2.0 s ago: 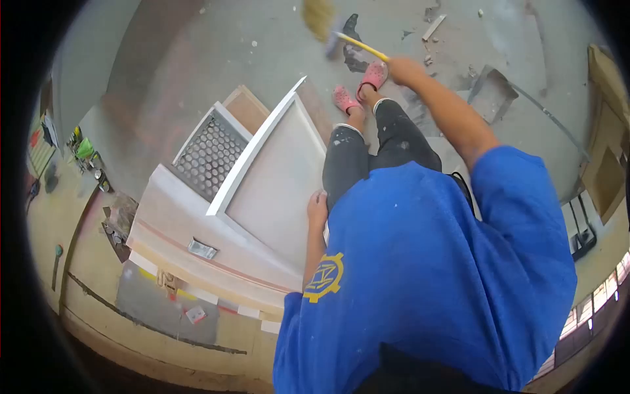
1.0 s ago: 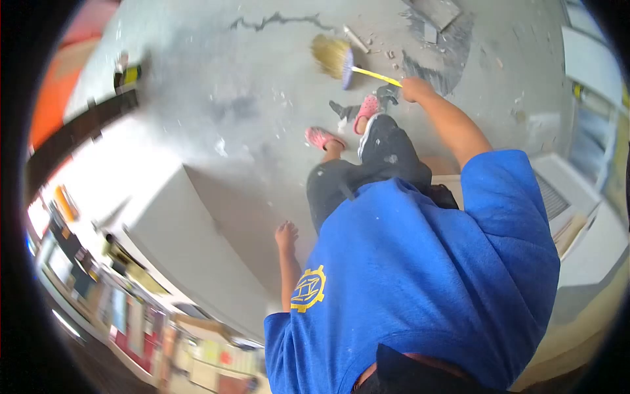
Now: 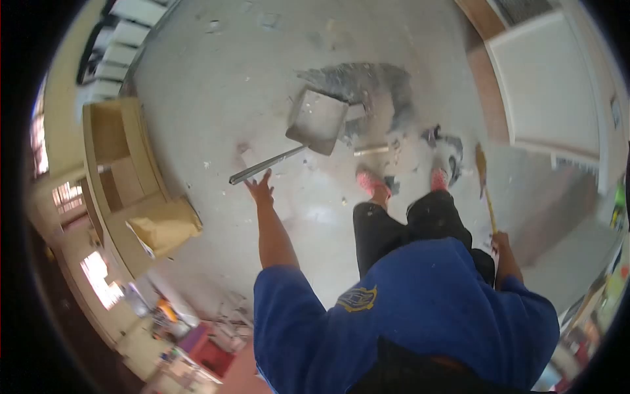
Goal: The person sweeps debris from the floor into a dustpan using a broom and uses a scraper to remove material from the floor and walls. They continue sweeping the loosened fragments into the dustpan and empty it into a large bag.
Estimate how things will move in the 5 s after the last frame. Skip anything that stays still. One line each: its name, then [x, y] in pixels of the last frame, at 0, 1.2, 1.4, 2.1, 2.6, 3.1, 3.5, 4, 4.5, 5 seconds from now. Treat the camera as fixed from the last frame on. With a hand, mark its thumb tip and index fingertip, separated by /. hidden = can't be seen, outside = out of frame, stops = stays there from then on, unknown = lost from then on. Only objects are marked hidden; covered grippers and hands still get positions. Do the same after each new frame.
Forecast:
yellow-handled broom: [486, 192] [389, 278] [353, 227] [322, 276] [269, 194] [379, 218] [307, 153] [372, 132] [277, 126] [249, 118]
long-handled metal dustpan: [317, 121] [261, 147] [251, 134] [225, 151] [252, 149] [260, 136] [268, 127] [249, 119] [225, 108] [205, 101]
left hand: [267, 174]/[252, 175] [175, 141]/[176, 142] [162, 126]/[161, 126] [180, 128]/[182, 128] [211, 122]/[211, 124] [208, 124]/[209, 123] [232, 123]/[234, 123] [225, 115]/[226, 115] [208, 118]/[208, 116] [187, 119]/[188, 115]
right hand: [491, 237]/[491, 240] [377, 293]/[376, 297] [326, 243]/[328, 245] [284, 294]/[288, 292] [235, 217]/[241, 217] [349, 236]/[348, 239] [281, 205]/[292, 202] [360, 160]/[364, 159] [281, 209]/[292, 186] [254, 177]/[265, 162]

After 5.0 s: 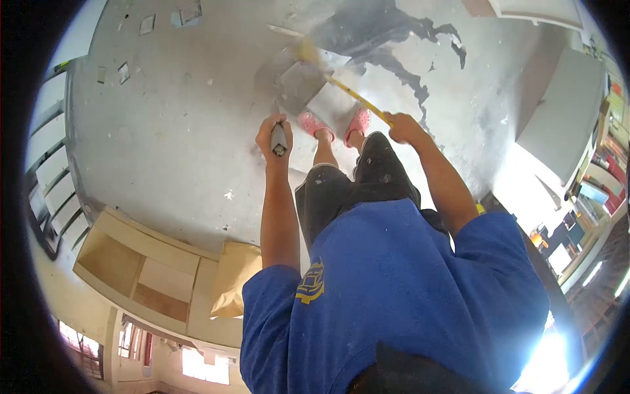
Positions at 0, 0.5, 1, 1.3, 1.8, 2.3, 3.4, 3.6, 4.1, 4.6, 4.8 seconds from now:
yellow-handled broom: [337, 83] outside [328, 7] outside [276, 24] [267, 50] outside outside outside hidden hidden
long-handled metal dustpan: [297, 87] [296, 55] [285, 41] [268, 42] [247, 63] [246, 84] outside outside outside hidden outside
long wood strip: [285, 31] [285, 31] [285, 31] [285, 31] [285, 31] hidden outside outside outside [215, 2] [215, 2]
left hand: [280, 122]/[281, 117] [271, 111]/[271, 108] [266, 88]/[266, 85] [254, 106]/[254, 103] [230, 98]/[229, 97] [235, 119]/[233, 121] outside/[192, 2] outside outside unknown
right hand: [395, 129]/[388, 112] [429, 27]/[432, 28] [431, 31]/[410, 19] outside [358, 13]/[342, 10] [331, 56]/[334, 51] outside outside outside outside unknown

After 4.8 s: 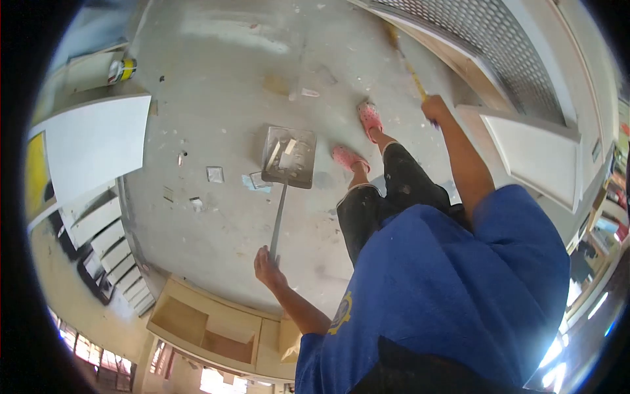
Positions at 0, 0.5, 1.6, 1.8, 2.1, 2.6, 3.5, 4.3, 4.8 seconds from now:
yellow-handled broom: [408, 65] [384, 37] outside [183, 9] outside outside [249, 7] [265, 77] [207, 75]
long-handled metal dustpan: [288, 158] [281, 132] [237, 130] [233, 129] [231, 125] [229, 126] [255, 128] [241, 149] [226, 161]
left hand: [262, 252]/[262, 249] [278, 225]/[279, 226] [238, 223]/[243, 224] [233, 216]/[239, 217] [229, 208]/[236, 210] [231, 210]/[234, 211] [244, 222]/[253, 227] [240, 213]/[242, 213] [231, 207]/[232, 209]
right hand: [421, 105]/[421, 106] [384, 94]/[388, 95] outside outside outside outside [280, 12]/[284, 11] [318, 86]/[315, 79] [231, 80]/[235, 78]

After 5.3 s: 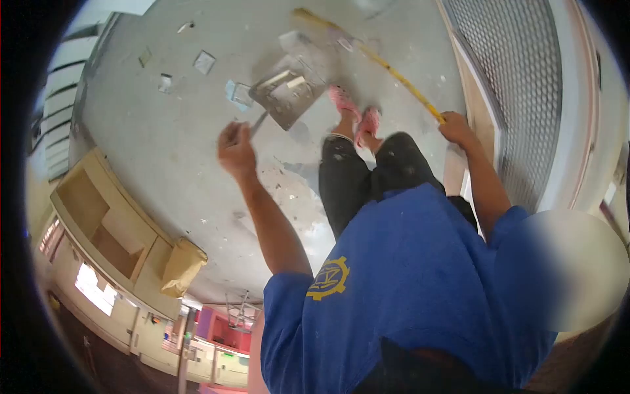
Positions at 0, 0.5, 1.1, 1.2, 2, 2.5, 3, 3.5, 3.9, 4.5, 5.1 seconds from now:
yellow-handled broom: [362, 48] [401, 75] [334, 67] [352, 52] [326, 76] [273, 147] [219, 38] [200, 49] [231, 137] [212, 133] [281, 124]
long-handled metal dustpan: [287, 93] [287, 97] [242, 125] [240, 126] [258, 127] [234, 169] [213, 179] [212, 166] [216, 175] [225, 195] [233, 228]
left hand: [241, 130]/[233, 126] [244, 144]/[245, 141] [228, 168]/[228, 166] [229, 172]/[230, 171] [234, 172]/[233, 174] [228, 204]/[228, 207] [238, 242]/[239, 244] [231, 223]/[230, 227] [233, 217]/[232, 219] [236, 229]/[235, 231] [239, 246]/[238, 246]
right hand: [441, 126]/[438, 116] [396, 109]/[400, 113] [372, 126]/[377, 111] [365, 81]/[371, 76] [385, 128]/[382, 112] [325, 186]/[325, 172] [256, 45]/[260, 42] [212, 49]/[216, 46] [274, 110]/[267, 105] [240, 119]/[240, 115] [315, 144]/[319, 137]

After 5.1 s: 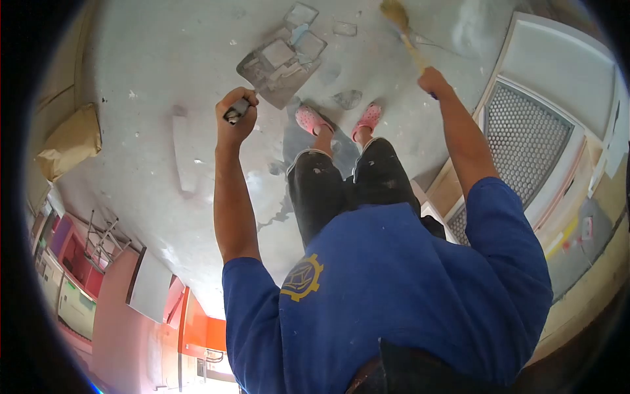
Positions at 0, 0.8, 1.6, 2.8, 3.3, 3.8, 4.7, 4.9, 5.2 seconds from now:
yellow-handled broom: [407, 39] [330, 39] [348, 59] [306, 133] [233, 182] [202, 197] [230, 159] [164, 167] [124, 151]
long-handled metal dustpan: [279, 68] [262, 99] [248, 123] [220, 189] [184, 185] [178, 185] [137, 307] [117, 307] [97, 319]
light blue paper scrap: [298, 34] hidden [244, 84] [225, 100] [225, 100] [225, 100] [140, 184] [113, 202] [90, 213]
left hand: [248, 105]/[251, 103] [237, 135]/[238, 135] [217, 185]/[216, 190] [184, 214]/[181, 217] [176, 204]/[173, 203] [182, 195]/[181, 195] [146, 336]/[150, 338] [136, 346]/[138, 347] [108, 340]/[108, 339]
right hand: [421, 81]/[423, 79] [390, 62]/[387, 57] [375, 99]/[377, 96] [331, 172]/[334, 166] [282, 242]/[280, 224] [239, 234]/[241, 220] [310, 203]/[300, 187] [233, 192]/[225, 177] [154, 147]/[154, 139]

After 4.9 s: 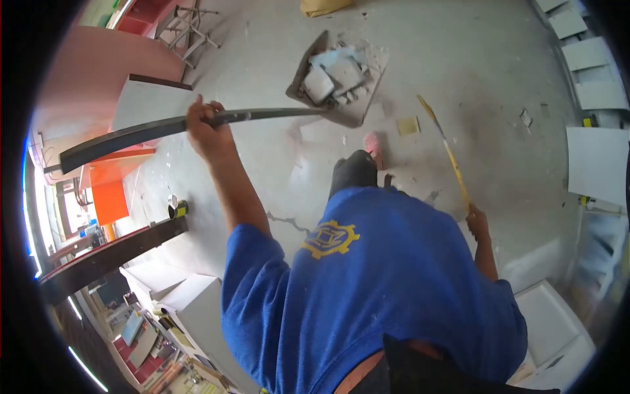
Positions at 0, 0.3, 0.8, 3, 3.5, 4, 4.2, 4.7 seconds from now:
yellow-handled broom: [448, 148] [431, 93] [442, 86] [462, 26] [460, 34] [457, 44] [456, 50] [457, 183]
long-handled metal dustpan: [338, 81] [271, 10] [365, 13] outside outside [496, 80] [504, 138] [529, 223]
light blue paper scrap: [333, 57] [305, 18] [315, 14] hidden hidden hidden hidden hidden
left hand: [197, 98]/[199, 105] [184, 20]/[186, 21] outside outside outside [517, 122]/[524, 121] [503, 160]/[501, 161] [532, 242]/[534, 240]
right hand: [470, 217]/[470, 206] [463, 138]/[460, 134] [474, 110]/[472, 110] [466, 23]/[472, 26] [449, 7]/[450, 6] [476, 15]/[467, 14] [453, 48]/[455, 49] [454, 193]/[447, 189]

